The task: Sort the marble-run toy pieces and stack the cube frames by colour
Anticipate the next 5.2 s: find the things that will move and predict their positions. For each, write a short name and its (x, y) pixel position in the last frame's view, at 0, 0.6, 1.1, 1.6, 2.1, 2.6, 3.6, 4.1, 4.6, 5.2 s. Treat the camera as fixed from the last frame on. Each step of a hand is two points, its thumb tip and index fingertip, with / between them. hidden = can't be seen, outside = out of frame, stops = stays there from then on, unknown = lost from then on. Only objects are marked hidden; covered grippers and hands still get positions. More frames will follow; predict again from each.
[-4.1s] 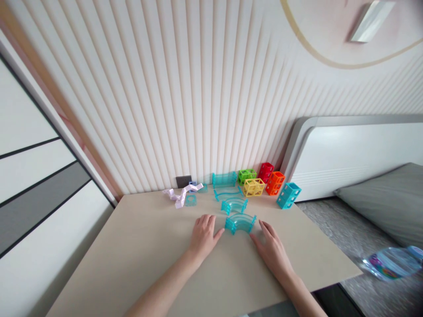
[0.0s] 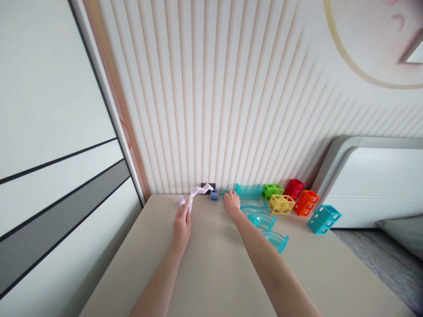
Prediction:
purple and white snake puzzle: (193, 194) (193, 194) (194, 195) (196, 196) (196, 197) (197, 199) (228, 221) (225, 231) (222, 239) (220, 241)
small blue cube frame: (214, 195) (214, 195) (211, 214) (338, 249) (335, 247) stops
left hand: (189, 211)/(190, 201) (189, 211)/(189, 201) (189, 211)/(190, 202) (190, 212)/(191, 203) (190, 213)/(191, 204) (193, 214)/(196, 204) (217, 248)/(224, 238) (207, 233)/(200, 218) (204, 227)/(207, 223) (202, 225)/(206, 220)

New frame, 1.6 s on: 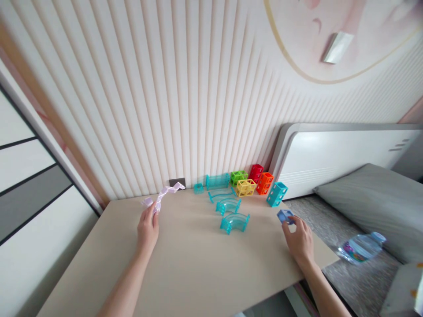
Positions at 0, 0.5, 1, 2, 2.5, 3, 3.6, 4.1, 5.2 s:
purple and white snake puzzle: (162, 195) (163, 195) (161, 198) (192, 213) (191, 223) (188, 231) (187, 234) (190, 229) (183, 250)
left hand: (156, 212)/(157, 202) (156, 213)/(157, 203) (157, 213)/(160, 203) (181, 242)/(188, 231) (172, 230)/(166, 216) (168, 224)/(174, 220) (166, 222)/(173, 217) (164, 221)/(167, 212) (167, 219)/(169, 218)
right hand: (284, 220)/(288, 218) (284, 220)/(286, 215) (256, 226)/(253, 221) (187, 223)/(185, 220) (184, 228)/(182, 233) unknown

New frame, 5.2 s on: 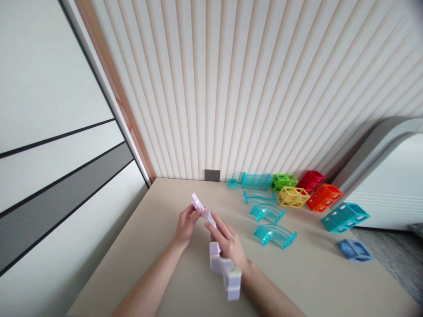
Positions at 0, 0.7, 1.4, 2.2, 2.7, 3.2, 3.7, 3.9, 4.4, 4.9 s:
purple and white snake puzzle: (214, 245) (208, 255) (206, 255) (212, 242) (213, 237) (217, 227) (216, 223) (214, 217) stops
left hand: (202, 210)/(203, 208) (199, 206)/(200, 218) (199, 207)/(199, 221) (203, 213)/(205, 213) (211, 221)/(211, 216) (212, 224)/(211, 214) (209, 219)/(207, 213) (207, 215)/(204, 212) (206, 214)/(205, 209) (213, 223)/(212, 216)
right hand: (217, 238)/(205, 223) (209, 239)/(196, 233) (209, 237)/(197, 232) (220, 240)/(215, 214) (220, 239)/(218, 210) (216, 232)/(209, 217) (211, 226)/(209, 222) (212, 224)/(211, 226) (214, 223)/(212, 222) (219, 221)/(213, 218)

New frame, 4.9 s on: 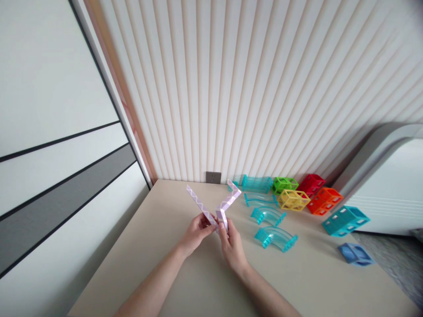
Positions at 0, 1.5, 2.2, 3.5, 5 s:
purple and white snake puzzle: (217, 219) (218, 205) (224, 197) (206, 181) (199, 215)
left hand: (215, 224)/(213, 218) (220, 207)/(218, 208) (226, 192)/(226, 193) (200, 173)/(204, 179) (218, 221)/(218, 216)
right hand: (220, 223)/(214, 220) (224, 203)/(220, 203) (244, 185)/(234, 184) (222, 193)/(217, 186) (223, 238)/(219, 249)

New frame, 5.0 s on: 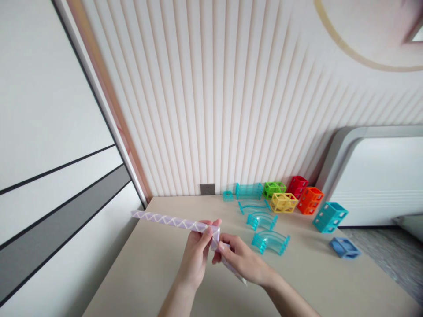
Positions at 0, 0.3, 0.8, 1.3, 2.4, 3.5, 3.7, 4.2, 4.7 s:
purple and white snake puzzle: (193, 225) (194, 238) (182, 250) (192, 255) (193, 256) (178, 257) (187, 251) (190, 251) (195, 244)
left hand: (211, 228)/(211, 225) (212, 239)/(214, 236) (218, 249)/(215, 247) (214, 255)/(212, 252) (226, 256)/(226, 257) (225, 260)/(219, 256) (227, 264)/(222, 259) (228, 267)/(223, 262) (231, 270)/(226, 267)
right hand: (216, 243)/(214, 256) (218, 250)/(218, 271) (221, 259)/(222, 253) (228, 258)/(222, 262) (226, 274)/(224, 276) (234, 280)/(231, 277) (236, 288)/(237, 294) (228, 291)/(232, 290) (234, 289)/(240, 305)

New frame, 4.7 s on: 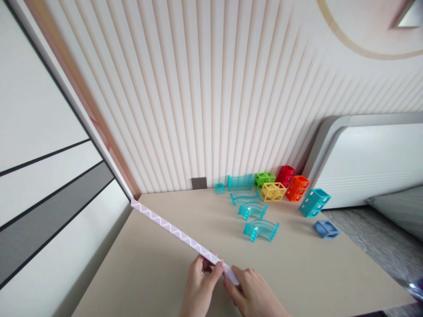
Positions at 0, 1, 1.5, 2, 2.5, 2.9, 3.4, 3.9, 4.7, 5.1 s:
purple and white snake puzzle: (187, 240) (187, 241) (173, 250) (175, 252) (180, 249) (180, 254) (180, 245) (174, 247) (188, 237) (182, 241)
left hand: (223, 262)/(218, 258) (218, 257)/(209, 248) (220, 257)/(209, 251) (213, 249)/(202, 244) (222, 250)/(215, 248) (223, 251)/(217, 250) (225, 253)/(218, 255) (222, 249)/(214, 249) (220, 252)/(219, 250) (221, 250)/(225, 248)
right hand: (226, 279)/(233, 293) (225, 263)/(218, 252) (230, 260)/(227, 235) (231, 260)/(234, 236) (231, 268)/(233, 242) (228, 272)/(233, 246) (228, 275)/(230, 247) (225, 275)/(221, 248) (232, 274)/(222, 257) (235, 263)/(227, 249)

